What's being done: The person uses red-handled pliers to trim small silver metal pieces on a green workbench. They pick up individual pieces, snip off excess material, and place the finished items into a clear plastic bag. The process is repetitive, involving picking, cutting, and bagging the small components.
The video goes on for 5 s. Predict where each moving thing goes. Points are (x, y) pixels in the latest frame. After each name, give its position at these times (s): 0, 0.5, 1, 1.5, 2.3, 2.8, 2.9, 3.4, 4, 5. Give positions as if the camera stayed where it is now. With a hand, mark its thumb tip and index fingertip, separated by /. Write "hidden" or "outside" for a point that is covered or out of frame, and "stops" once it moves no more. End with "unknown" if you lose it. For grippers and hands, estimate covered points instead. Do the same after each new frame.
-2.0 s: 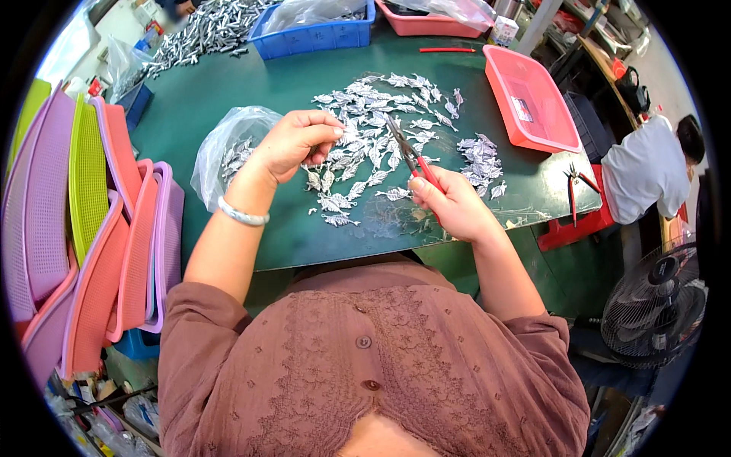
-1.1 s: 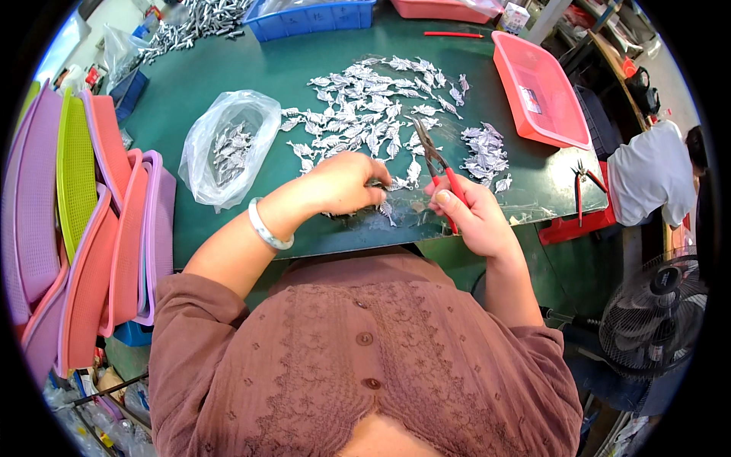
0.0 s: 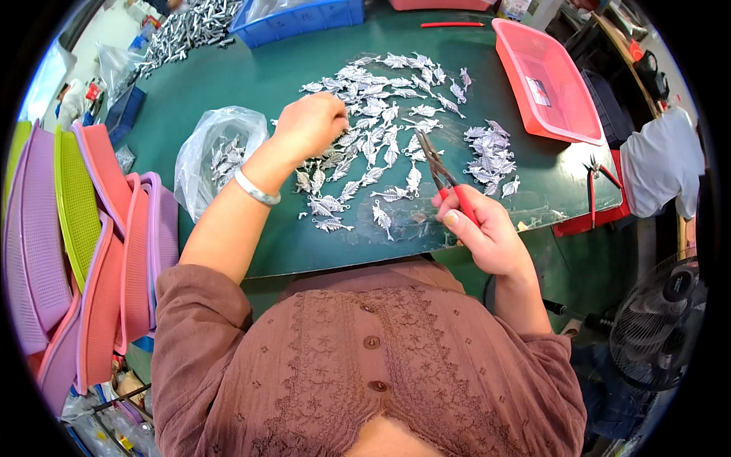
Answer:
red-handled pliers: (442, 179) (425, 171) (411, 164) (407, 172) (405, 171) (408, 167) (406, 164) (398, 146) (427, 152) (451, 167)
silver metal leaf piece: hidden (340, 105) (368, 125) (368, 136) (365, 137) (366, 134) (364, 133) (356, 118) (340, 123) (360, 199)
left hand: (343, 122)/(339, 114) (334, 101)/(337, 102) (346, 128)/(345, 127) (364, 141)/(364, 146) (363, 143)/(362, 151) (368, 131)/(364, 149) (368, 129)/(363, 147) (360, 116)/(359, 133) (333, 120)/(344, 120) (361, 188)/(368, 179)
right hand: (446, 215)/(444, 215) (423, 203)/(424, 203) (412, 194)/(410, 206) (407, 201)/(412, 213) (407, 201)/(417, 213) (407, 191)/(421, 203) (406, 186)/(419, 198) (401, 167)/(415, 175) (424, 180)/(434, 189) (446, 198)/(444, 197)

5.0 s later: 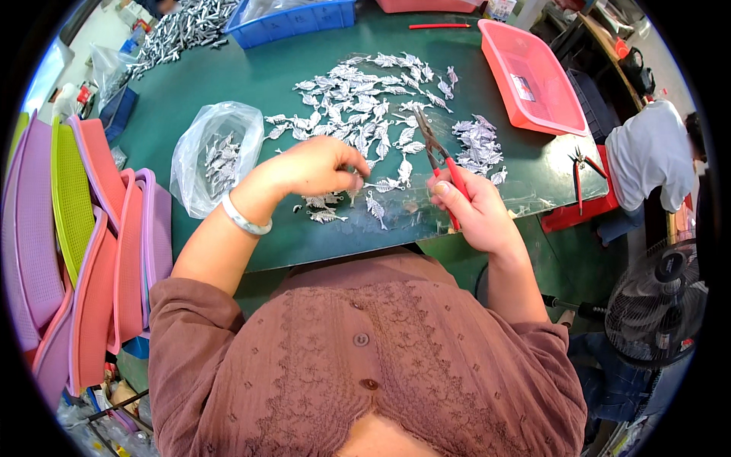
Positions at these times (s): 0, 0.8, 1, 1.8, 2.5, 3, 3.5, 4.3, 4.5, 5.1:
red-handled pliers: (440, 158) (453, 164) (460, 168) (468, 172) (469, 175) (466, 175) (465, 176) (472, 183) (468, 178) (459, 176)
left hand: (353, 181)/(360, 173) (353, 115)/(348, 108) (354, 108)/(348, 105) (379, 109)/(372, 99) (320, 87)/(317, 82) (299, 98)/(299, 92) (328, 101)/(334, 97) (422, 90)/(423, 88) (357, 113)/(357, 101) (366, 105)/(350, 99)
right hand: (436, 186)/(434, 187) (453, 203)/(453, 196) (460, 207)/(459, 200) (467, 208)/(466, 202) (467, 212)/(470, 210) (466, 212)/(470, 211) (466, 213)/(470, 213) (471, 222)/(472, 219) (469, 219)/(470, 217) (463, 216)/(465, 211)

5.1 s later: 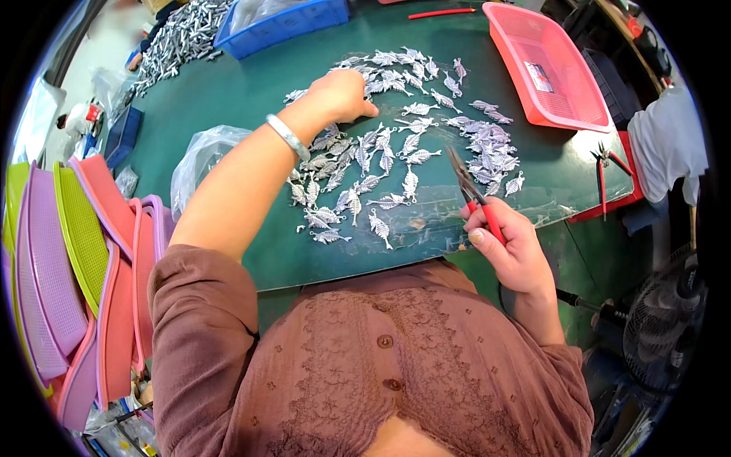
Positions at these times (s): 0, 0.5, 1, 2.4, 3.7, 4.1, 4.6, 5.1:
red-handled pliers: (469, 190) (448, 174) (427, 169) (413, 172) (413, 180) (415, 188) (449, 179) (440, 187)
silver metal leaf piece: hidden (371, 96) (378, 127) (369, 145) (342, 136) (338, 146) (339, 141) hidden
left hand: (369, 108)/(353, 103) (358, 96)/(360, 97) (365, 132)/(364, 131) (370, 144)/(364, 166) (333, 131)/(339, 140) (333, 141)/(335, 152) (341, 151)/(344, 143) (303, 157)/(310, 144)
right hand: (472, 235)/(475, 228) (445, 211)/(446, 211) (425, 201)/(429, 213) (415, 198)/(426, 205) (414, 210)/(425, 219) (417, 220)/(427, 224) (448, 211)/(447, 214) (442, 223)/(454, 221)

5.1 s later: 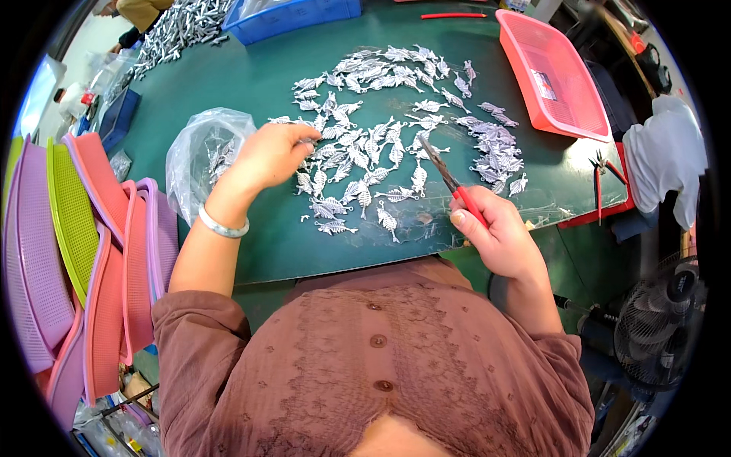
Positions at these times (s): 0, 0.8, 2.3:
red-handled pliers: (450, 183) (394, 111) (366, 80)
left hand: (309, 146)/(316, 134) (303, 164)/(303, 145) (306, 171)/(299, 158)
right hand: (451, 218)/(462, 217) (405, 129)/(410, 108) (381, 95)/(382, 76)

